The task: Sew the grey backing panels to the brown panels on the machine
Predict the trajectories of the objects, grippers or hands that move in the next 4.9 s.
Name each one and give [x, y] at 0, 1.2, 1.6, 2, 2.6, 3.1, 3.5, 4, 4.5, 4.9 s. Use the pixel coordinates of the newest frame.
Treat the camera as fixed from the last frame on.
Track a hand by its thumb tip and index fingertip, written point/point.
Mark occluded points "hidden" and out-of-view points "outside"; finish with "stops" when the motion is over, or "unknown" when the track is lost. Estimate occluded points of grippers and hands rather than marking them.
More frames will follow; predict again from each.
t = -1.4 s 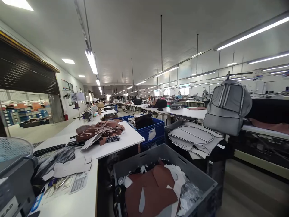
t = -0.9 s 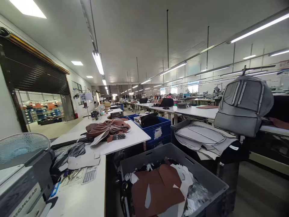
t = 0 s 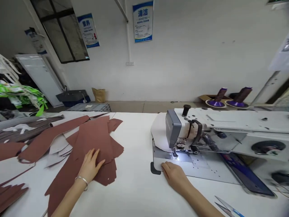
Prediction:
grey-backed brown panel: [94, 140] [96, 137] [123, 130] [146, 151] [144, 149] [144, 153] [145, 154] [144, 153] stops
left hand: [102, 160]/[100, 151] [117, 136]/[112, 136] [121, 143]/[121, 137] [155, 178]/[154, 177] [166, 164]/[174, 161] [167, 161]/[174, 157] stops
right hand: [165, 167]/[163, 170] [165, 167]/[164, 171] [164, 166]/[162, 170] [168, 166]/[167, 169] [180, 170]/[181, 170] [184, 171]/[180, 171] [182, 169]/[180, 170] [180, 168]/[177, 167] stops

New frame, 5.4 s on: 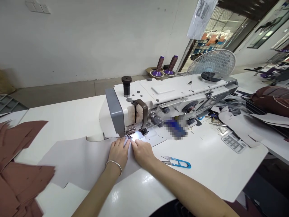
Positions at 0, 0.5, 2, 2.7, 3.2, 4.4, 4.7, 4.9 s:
grey-backed brown panel: [86, 163] [86, 162] [85, 150] [91, 130] [95, 125] [92, 118] [92, 118] [88, 129]
left hand: [123, 146]/[129, 140] [126, 146]/[129, 141] [126, 148]/[128, 141] [126, 150]/[130, 142] [127, 149]/[129, 145] [124, 146]/[128, 140] [124, 143]/[123, 138] [123, 145]/[123, 140]

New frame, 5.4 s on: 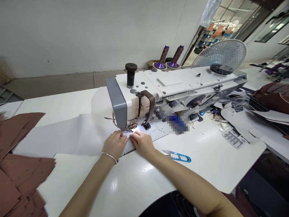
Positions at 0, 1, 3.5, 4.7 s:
grey-backed brown panel: [79, 136] [77, 137] [125, 193] [132, 184]
left hand: [127, 138]/[125, 140] [126, 138]/[130, 136] outside/[149, 212] [125, 141]/[131, 134]

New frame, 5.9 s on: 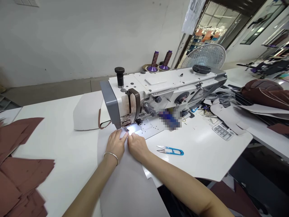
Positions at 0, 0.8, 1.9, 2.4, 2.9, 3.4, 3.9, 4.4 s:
grey-backed brown panel: [127, 181] [127, 176] [125, 168] [122, 159] [119, 148] [117, 145] [115, 140] [113, 140]
right hand: [131, 140]/[130, 142] [129, 139]/[127, 136] [128, 139]/[127, 138] [129, 139]/[128, 140] [132, 138]/[130, 138] [131, 138]/[132, 141] stops

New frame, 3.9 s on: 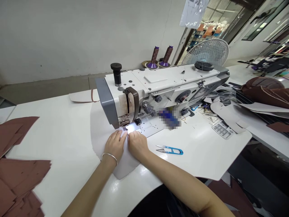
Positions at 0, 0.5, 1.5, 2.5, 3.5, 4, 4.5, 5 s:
grey-backed brown panel: [113, 140] [111, 139] [106, 132] [104, 127] [103, 122] [100, 119] [102, 115] [100, 115]
right hand: [129, 136]/[130, 140] [131, 138]/[129, 139] [129, 138]/[127, 139] [130, 139]/[127, 139] [128, 139]/[126, 139] [129, 138]/[126, 137] stops

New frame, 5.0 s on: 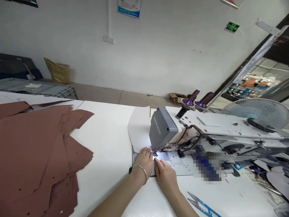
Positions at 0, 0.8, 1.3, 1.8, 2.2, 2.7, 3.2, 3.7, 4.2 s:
grey-backed brown panel: [139, 130] [141, 128] [145, 122] stops
grey-backed brown panel: hidden hidden hidden hidden [33, 143] [82, 125] [128, 175] [122, 157] [125, 162]
left hand: [151, 163]/[152, 153] [142, 152]/[144, 148] [155, 133]/[156, 134] [145, 141]/[143, 139] [47, 162]/[47, 157] [84, 151]/[87, 140] outside [150, 175]/[154, 164] [154, 166]/[153, 165]
right hand: [157, 164]/[154, 160] [158, 164]/[154, 163] [158, 165]/[156, 166] [158, 166]/[156, 168] [157, 166]/[153, 165] [154, 176]/[149, 176] [151, 176]/[149, 177] [162, 178]/[159, 178] [161, 169]/[159, 171]

